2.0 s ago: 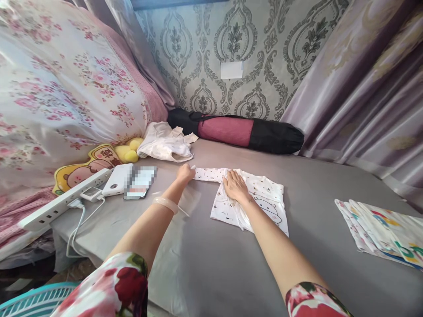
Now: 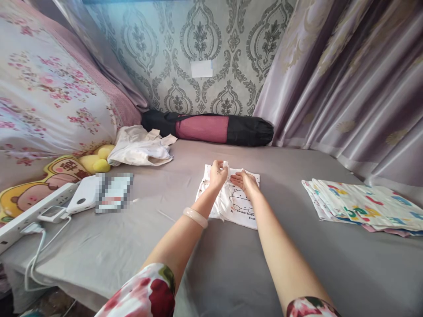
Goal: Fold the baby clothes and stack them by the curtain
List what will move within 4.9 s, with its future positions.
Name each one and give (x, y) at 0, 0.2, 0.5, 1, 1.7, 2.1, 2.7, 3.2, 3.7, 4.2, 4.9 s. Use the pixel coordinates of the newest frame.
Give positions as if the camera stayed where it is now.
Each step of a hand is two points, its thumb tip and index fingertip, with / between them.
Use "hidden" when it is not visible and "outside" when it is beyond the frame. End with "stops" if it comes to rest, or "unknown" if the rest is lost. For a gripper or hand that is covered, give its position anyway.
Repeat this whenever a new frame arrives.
left hand: (226, 166)/(224, 162) (227, 166)/(225, 162) (211, 171)/(214, 162) (224, 175)/(224, 168) (223, 177)/(223, 169) (223, 178)/(222, 171) (220, 175)/(214, 169) (219, 174)/(213, 168) (217, 172)/(212, 164) (217, 173)/(211, 168) (226, 180)/(227, 173)
right hand: (242, 170)/(234, 172) (243, 170)/(234, 172) (246, 169)/(235, 172) (230, 178)/(229, 169) (227, 181)/(227, 172) (227, 181)/(226, 173) unknown

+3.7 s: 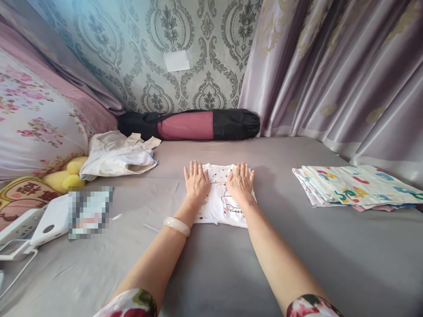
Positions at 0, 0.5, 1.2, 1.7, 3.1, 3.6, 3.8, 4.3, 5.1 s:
left hand: (206, 172)/(200, 164) (206, 173)/(200, 168) (216, 179)/(217, 171) (213, 178)/(215, 172) (213, 212)/(212, 194) (211, 213)/(211, 197) (199, 205)/(200, 192) (186, 204)/(183, 192) (194, 208)/(194, 205)

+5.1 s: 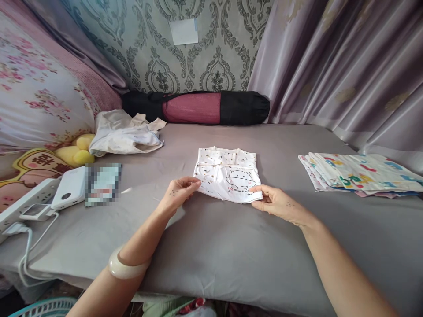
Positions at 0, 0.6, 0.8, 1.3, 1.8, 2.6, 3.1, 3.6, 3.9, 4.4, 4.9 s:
white patterned baby shirt: (226, 174) (227, 173) (227, 174) (227, 183) (226, 173) (225, 169) stops
left hand: (202, 184)/(201, 183) (194, 185)/(199, 182) (193, 189)/(198, 191) (192, 194)/(197, 196) (195, 180)/(198, 176) (206, 180)/(206, 166) (209, 172)/(207, 160) (210, 170)/(209, 165) (212, 172)/(207, 165) (209, 175)/(203, 165) (220, 161)/(219, 156)
right hand: (253, 202)/(249, 192) (263, 193)/(252, 189) (264, 197)/(252, 194) (263, 206)/(254, 200) (260, 196)/(252, 180) (246, 191)/(244, 168) (243, 181)/(243, 163) (240, 178)/(244, 161) (238, 168)/(243, 160) (241, 172)/(250, 170) (229, 162)/(228, 154)

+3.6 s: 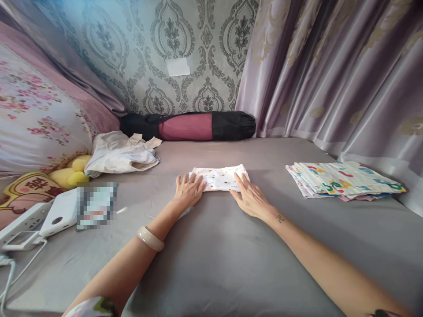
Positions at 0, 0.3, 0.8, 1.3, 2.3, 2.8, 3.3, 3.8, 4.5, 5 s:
left hand: (204, 184)/(204, 179) (206, 186)/(202, 179) (203, 189)/(198, 180) (213, 175)/(212, 170) (211, 178)/(207, 171) (208, 175)/(203, 169) (205, 178)/(199, 172) (198, 177)/(194, 170) (211, 176)/(209, 169) (215, 181)/(211, 173)
right hand: (232, 190)/(235, 174) (231, 181)/(235, 173) (234, 184)/(242, 182) (222, 176)/(220, 168) (225, 179)/(225, 171) (229, 176)/(231, 168) (233, 178)/(237, 170) (240, 175)/(246, 169) (229, 176)/(233, 167) (227, 179)/(232, 171)

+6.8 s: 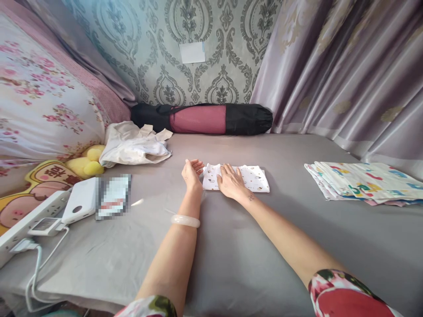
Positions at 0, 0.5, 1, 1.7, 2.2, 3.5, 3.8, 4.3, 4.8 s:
left hand: (187, 158)/(197, 161) (187, 158)/(196, 161) (180, 159)/(192, 162) (184, 158)/(196, 161) (190, 156)/(201, 161) (223, 168)/(225, 168) (221, 175)/(223, 168) (217, 171)/(220, 169) (222, 164)/(215, 161)
right hand: (219, 175)/(221, 167) (215, 176)/(217, 167) (202, 175)/(206, 166) (216, 174)/(215, 166) (218, 175)/(217, 168) (248, 173)/(251, 164) (246, 175)/(251, 168) (253, 170)/(251, 171) (251, 173)/(250, 171)

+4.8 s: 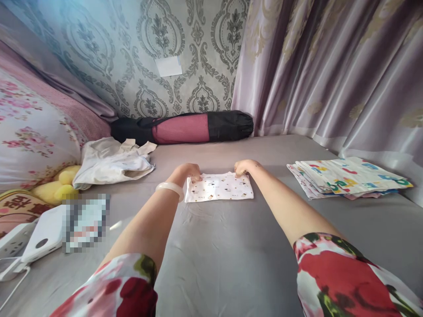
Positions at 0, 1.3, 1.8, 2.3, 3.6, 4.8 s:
white patterned baby shirt: (219, 187) (218, 185) (217, 180) (216, 164) (220, 188) (220, 186)
left hand: (206, 173)/(199, 170) (196, 178)/(197, 175) (192, 171)/(193, 170) (190, 160)/(193, 158) (186, 203)/(196, 199) (216, 181)/(214, 173)
right hand: (236, 179)/(235, 176) (240, 175)/(236, 172) (244, 170)/(245, 170) (246, 157)/(239, 157) (256, 198)/(244, 198) (224, 183)/(223, 173)

